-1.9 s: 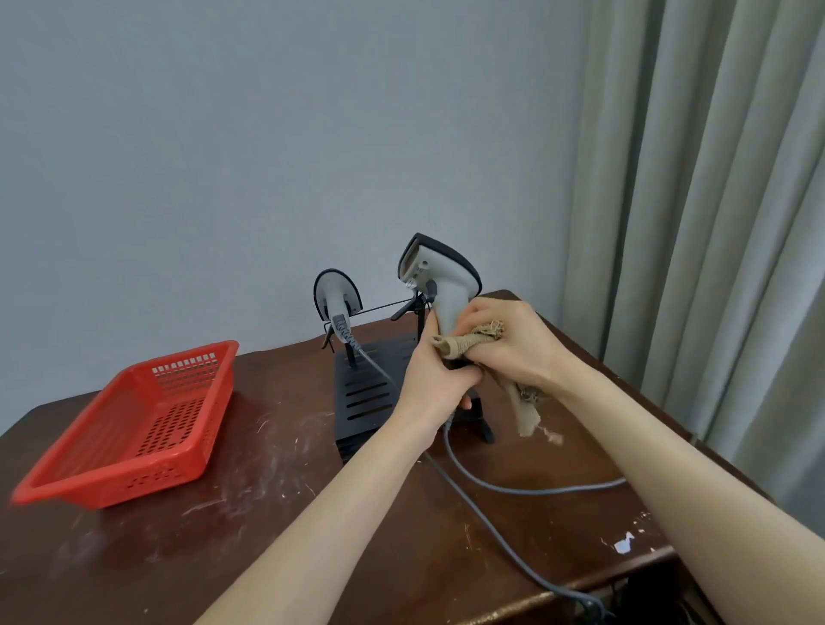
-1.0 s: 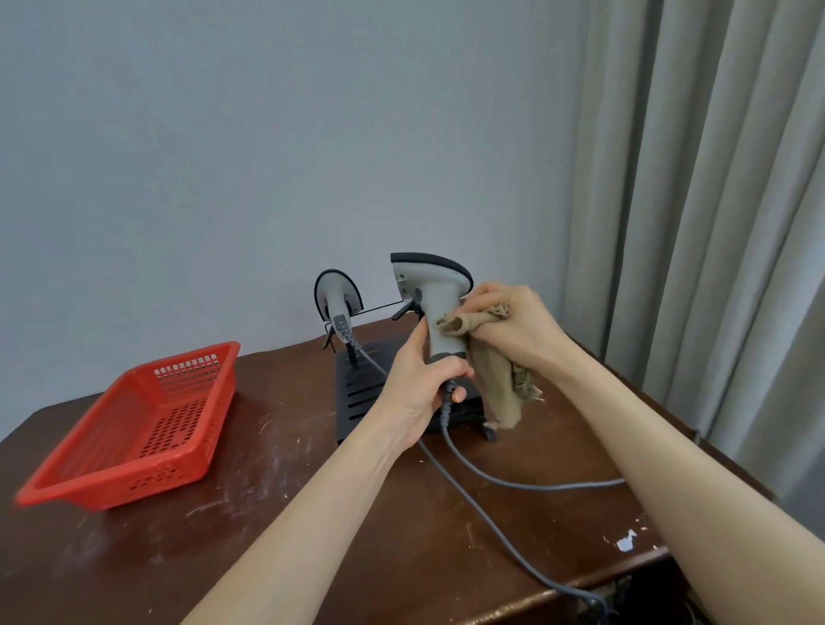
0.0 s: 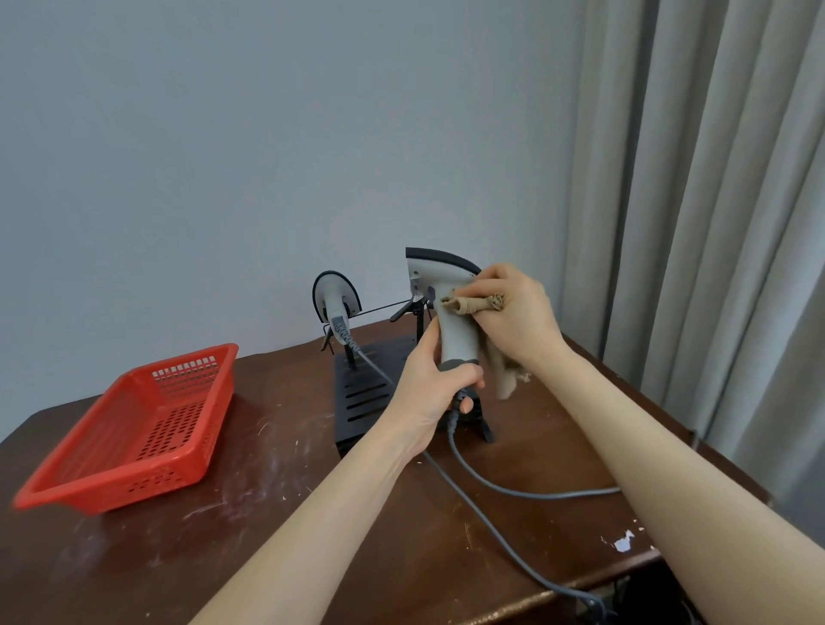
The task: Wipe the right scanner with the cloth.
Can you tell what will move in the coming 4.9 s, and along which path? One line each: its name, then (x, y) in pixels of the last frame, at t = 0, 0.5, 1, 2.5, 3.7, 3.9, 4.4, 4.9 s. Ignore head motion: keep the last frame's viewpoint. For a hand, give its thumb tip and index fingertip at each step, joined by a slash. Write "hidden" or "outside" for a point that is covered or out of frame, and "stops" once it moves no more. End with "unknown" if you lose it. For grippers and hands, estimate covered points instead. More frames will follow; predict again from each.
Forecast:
gray and black corded barcode scanner: (456, 318) (453, 311) (435, 316) (439, 316) (434, 316) (428, 315) (439, 316) (446, 322)
frayed tan cloth: (496, 347) (493, 336) (481, 347) (483, 344) (491, 391) (489, 388) (528, 374) (496, 353)
left hand: (482, 372)/(474, 314) (475, 357)/(477, 328) (442, 350)/(450, 342) (420, 331)/(457, 352) (414, 330)/(449, 348) (413, 331)/(451, 344) (436, 333)/(456, 346) (448, 338)/(475, 346)
right hand: (466, 300)/(447, 295) (480, 298)/(456, 283) (472, 310)/(464, 298) (470, 306)/(453, 291) (438, 372)/(424, 364) (439, 375)/(433, 366) (480, 339)/(463, 333) (460, 309)/(449, 299)

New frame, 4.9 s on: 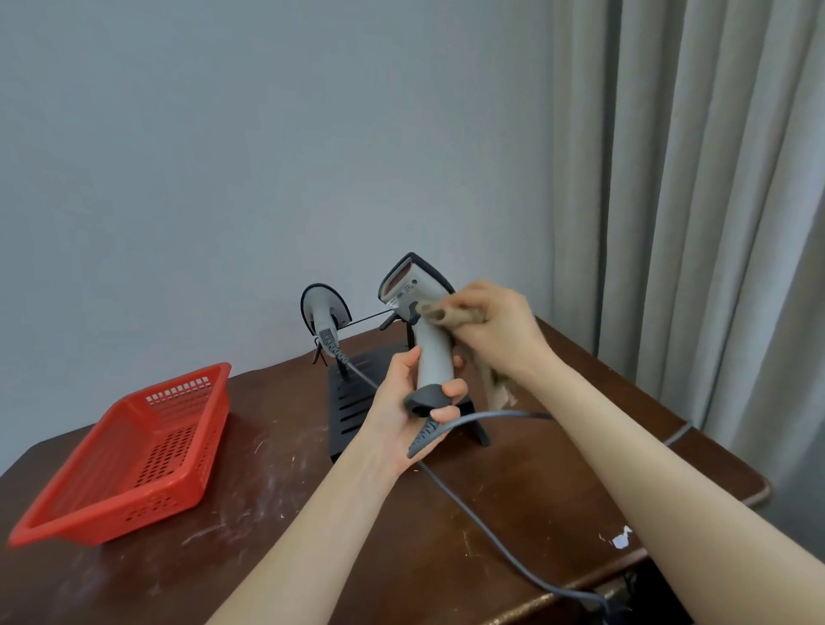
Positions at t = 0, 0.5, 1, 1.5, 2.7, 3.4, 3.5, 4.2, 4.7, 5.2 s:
gray and black corded barcode scanner: (429, 330) (434, 337) (426, 333) (432, 339) (421, 330) (429, 328) (433, 332) (418, 337) (416, 353) (413, 368)
frayed tan cloth: (482, 357) (480, 355) (499, 354) (452, 330) (481, 383) (478, 350) (477, 359) (486, 349) (483, 334) (465, 343)
left hand: (433, 345)/(460, 351) (426, 332)/(471, 347) (413, 336)/(457, 355) (424, 336)/(461, 357) (406, 334)/(441, 340) (414, 327)/(451, 342) (424, 321)/(457, 343) (440, 366)/(471, 351) (413, 318)/(435, 347) (388, 337)/(441, 365)
right hand: (443, 315)/(432, 306) (454, 312)/(433, 301) (468, 313)/(463, 301) (431, 317)/(416, 307) (438, 353)/(426, 347) (475, 313)/(442, 295) (467, 332)/(434, 321) (490, 318)/(472, 314) (481, 294)/(471, 285) (458, 324)/(438, 302)

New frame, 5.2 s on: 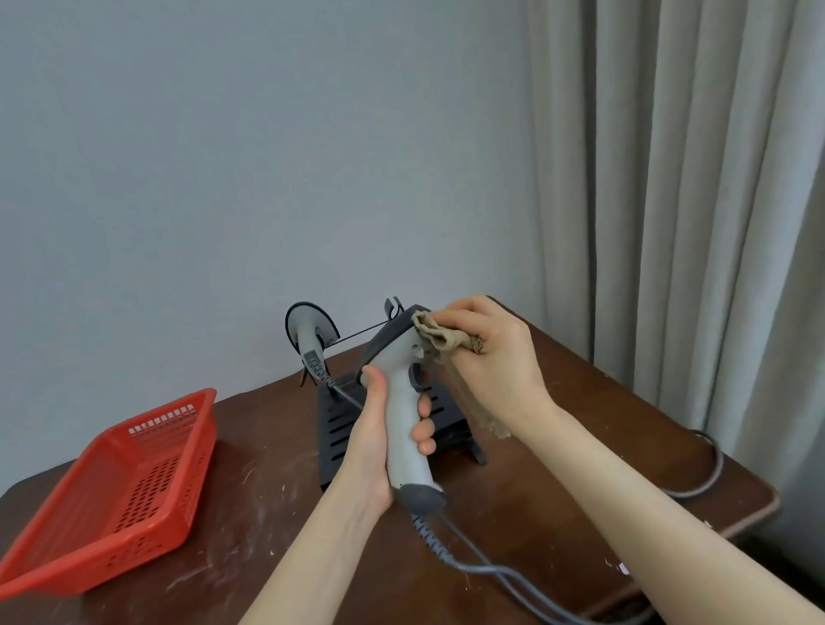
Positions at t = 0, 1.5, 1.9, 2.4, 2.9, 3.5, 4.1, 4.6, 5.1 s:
gray and black corded barcode scanner: (401, 390) (411, 407) (406, 404) (401, 403) (408, 398) (408, 401) (416, 401) stops
frayed tan cloth: (454, 361) (452, 354) (454, 355) (454, 352) (457, 351) (511, 384) (457, 348) (467, 356) (464, 352)
left hand: (373, 360)/(430, 385) (370, 377)/(441, 394) (367, 372)/(431, 415) (365, 373)/(427, 419) (370, 367)/(433, 409) (368, 367)/(432, 404) (380, 367)/(444, 413) stops
right hand: (445, 341)/(424, 319) (446, 357)/(435, 342) (450, 351)/(432, 340) (454, 345)/(431, 339) (455, 342)/(432, 335) (484, 322)/(468, 309) (461, 346)/(438, 333) (469, 358)/(446, 323) (463, 356)/(443, 337)

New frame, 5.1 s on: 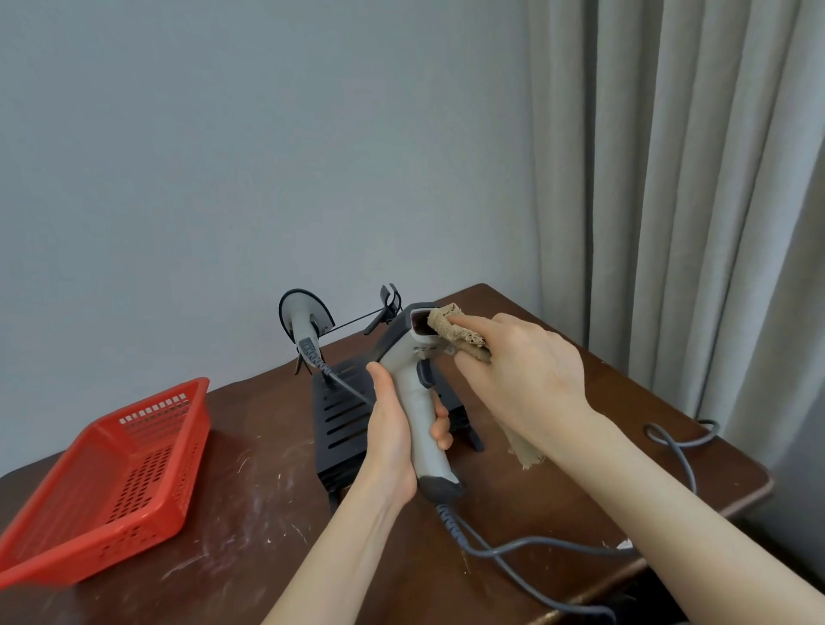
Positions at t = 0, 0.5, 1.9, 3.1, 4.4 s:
right hand: (463, 343)/(442, 324) (455, 362)/(462, 375) (464, 344)/(452, 333) (451, 334)/(457, 332) (454, 318)/(445, 318)

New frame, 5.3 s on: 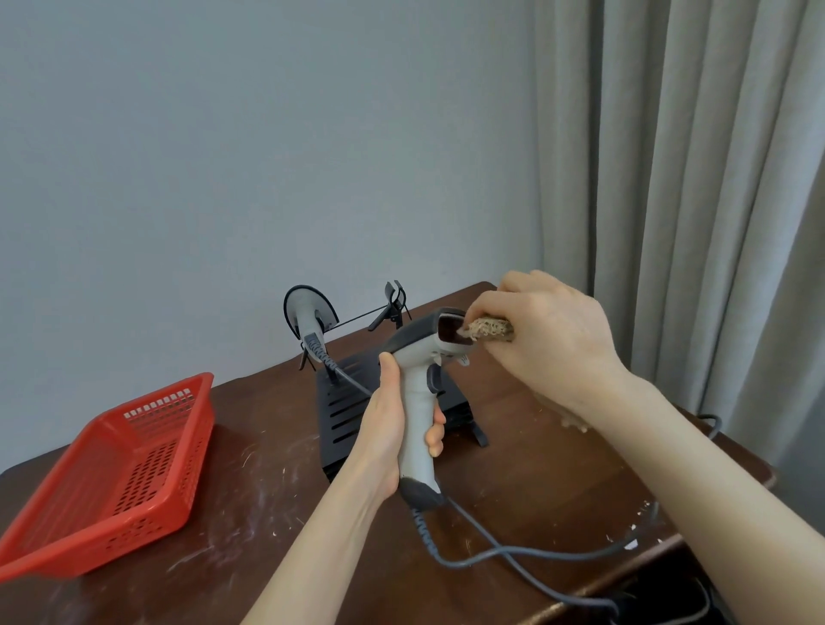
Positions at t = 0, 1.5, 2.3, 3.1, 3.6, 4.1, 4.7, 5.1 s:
frayed tan cloth: (490, 330) (468, 351) (488, 339) (468, 360) (518, 395) (465, 350) (466, 349) (526, 390)
left hand: (396, 352)/(446, 402) (393, 356)/(451, 410) (390, 362)/(455, 417) (390, 360)/(458, 411) (387, 367)/(449, 422) (387, 366)/(454, 417) (386, 365)/(447, 415) (385, 360)/(446, 401)
right hand: (484, 323)/(469, 322) (451, 345)/(437, 338) (477, 332)/(465, 327) (448, 346)/(428, 328) (474, 315)/(483, 311) (457, 348)/(436, 330) (447, 347)/(420, 336) (487, 312)/(478, 312)

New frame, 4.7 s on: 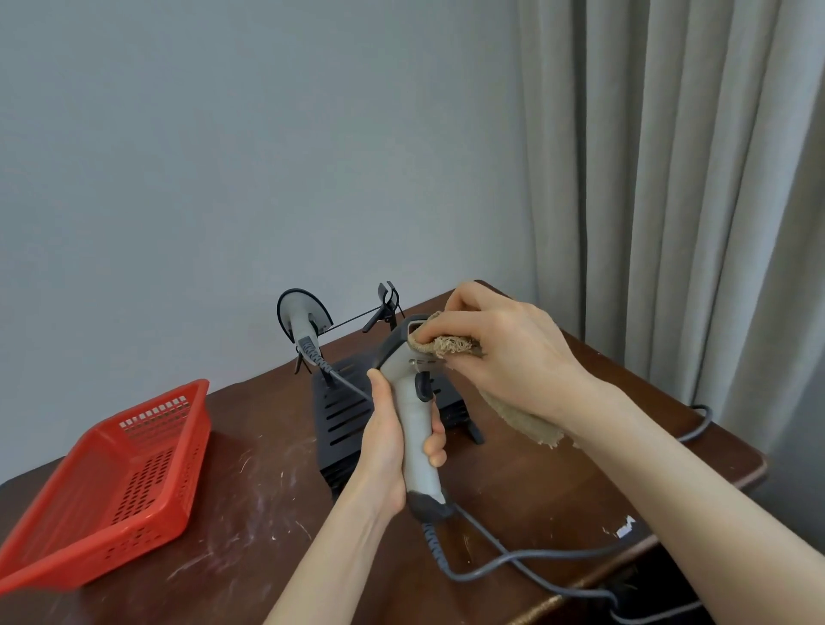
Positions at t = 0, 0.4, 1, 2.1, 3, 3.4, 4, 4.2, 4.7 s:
frayed tan cloth: (458, 347) (518, 386) (487, 392) (466, 339) (532, 386) (482, 333) (523, 399) (523, 399) (537, 399)
right hand: (439, 346)/(412, 336) (477, 310)/(469, 310) (430, 336)/(412, 330) (453, 331)/(432, 336) (487, 316)/(470, 320) (472, 330)/(457, 326) (463, 326)/(477, 344) (464, 331)/(490, 348) (478, 329)/(498, 344)

